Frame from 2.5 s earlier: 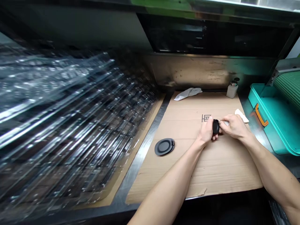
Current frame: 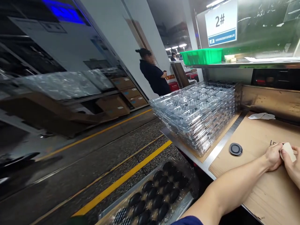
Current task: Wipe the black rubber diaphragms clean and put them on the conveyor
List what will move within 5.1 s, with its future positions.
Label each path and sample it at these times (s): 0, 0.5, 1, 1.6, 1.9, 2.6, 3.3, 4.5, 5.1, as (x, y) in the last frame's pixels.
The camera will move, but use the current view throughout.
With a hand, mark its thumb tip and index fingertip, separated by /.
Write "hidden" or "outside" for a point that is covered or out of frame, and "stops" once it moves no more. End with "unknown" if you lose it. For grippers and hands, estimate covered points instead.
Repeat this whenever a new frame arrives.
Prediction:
black rubber diaphragm: (277, 149) (278, 149) (285, 152) (277, 150) (279, 150) (281, 155) (276, 151) (281, 151) (278, 148)
round cream sponge pad: (289, 152) (288, 153) (298, 154) (288, 152) outside (298, 166) (293, 157) outside outside
white wiping cloth: outside outside outside outside outside outside outside (295, 155) (289, 158)
left hand: (283, 144)/(289, 144) (279, 143)/(286, 146) (279, 144)/(288, 147) (275, 142)/(285, 146) (273, 141)/(284, 145) (279, 146)/(290, 151) (275, 143)/(284, 147) (276, 145)/(285, 144) (274, 143)/(282, 144)
right hand: (283, 150)/(289, 145) (284, 155)/(285, 151) (289, 154)/(290, 152) (285, 151)/(289, 147) outside (286, 160)/(282, 158) (289, 156)/(288, 147) (293, 156)/(291, 158) (290, 161)/(287, 161)

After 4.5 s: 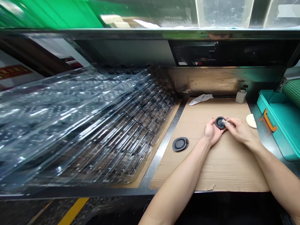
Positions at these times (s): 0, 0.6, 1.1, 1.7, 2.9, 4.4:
black rubber diaphragm: (220, 122) (218, 121) (214, 119) (213, 119) (220, 115) (218, 122)
round cream sponge pad: (252, 121) (252, 121) (252, 121) (249, 115) (244, 117) (243, 118)
white wiping cloth: (226, 122) (227, 126) (247, 142) stops
left hand: (216, 119)/(222, 116) (215, 119)/(220, 116) (210, 115)/(215, 114) (208, 115)/(215, 113) (221, 116)/(217, 112) (220, 117)/(221, 120)
right hand: (227, 123)/(228, 125) (228, 127)/(227, 128) (239, 128)/(243, 130) (248, 118)/(250, 114) (241, 119)/(244, 115) (241, 119)/(244, 116)

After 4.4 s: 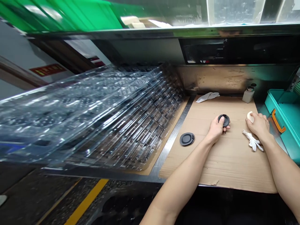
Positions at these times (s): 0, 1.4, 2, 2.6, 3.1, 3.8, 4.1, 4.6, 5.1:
black rubber diaphragm: (224, 121) hidden (214, 108) stops
black rubber diaphragm: hidden outside outside (228, 121) (228, 119) (225, 120) (228, 122) (228, 122) (224, 120)
round cream sponge pad: (250, 117) (267, 118) (270, 119) (245, 115) (221, 121) (233, 121) (232, 126) (235, 124) (252, 121)
left hand: (227, 115)/(227, 118) (278, 96)/(278, 88) outside (223, 114)/(231, 115) (224, 115)/(230, 113) (222, 113)/(228, 112) (225, 115)/(232, 116) (225, 116)/(232, 117) (220, 115)/(227, 114)
right hand: (248, 118)/(251, 115) (247, 121)/(247, 117) (248, 120)/(247, 118) (238, 118)/(239, 112) (227, 123)/(226, 118) (234, 126)/(232, 116) (232, 130)/(229, 124) (235, 130)/(231, 125) (245, 132)/(250, 130)

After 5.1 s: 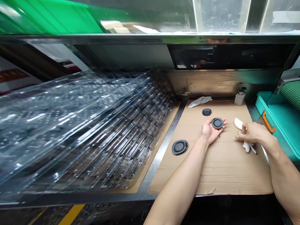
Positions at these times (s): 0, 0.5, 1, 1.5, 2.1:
black rubber diaphragm: (217, 123) (222, 125) (222, 125) (222, 124) (229, 128)
white wiping cloth: (248, 146) (227, 123) (226, 126) (238, 116) hidden
left hand: (212, 119)/(219, 118) (218, 119)/(224, 118) (218, 120)/(225, 119) (218, 119)/(225, 119) (224, 119)/(231, 126)
right hand: (238, 134)/(243, 131) (226, 124)/(224, 124) (225, 126)/(223, 128) (237, 115)/(236, 115) (230, 125)/(229, 124)

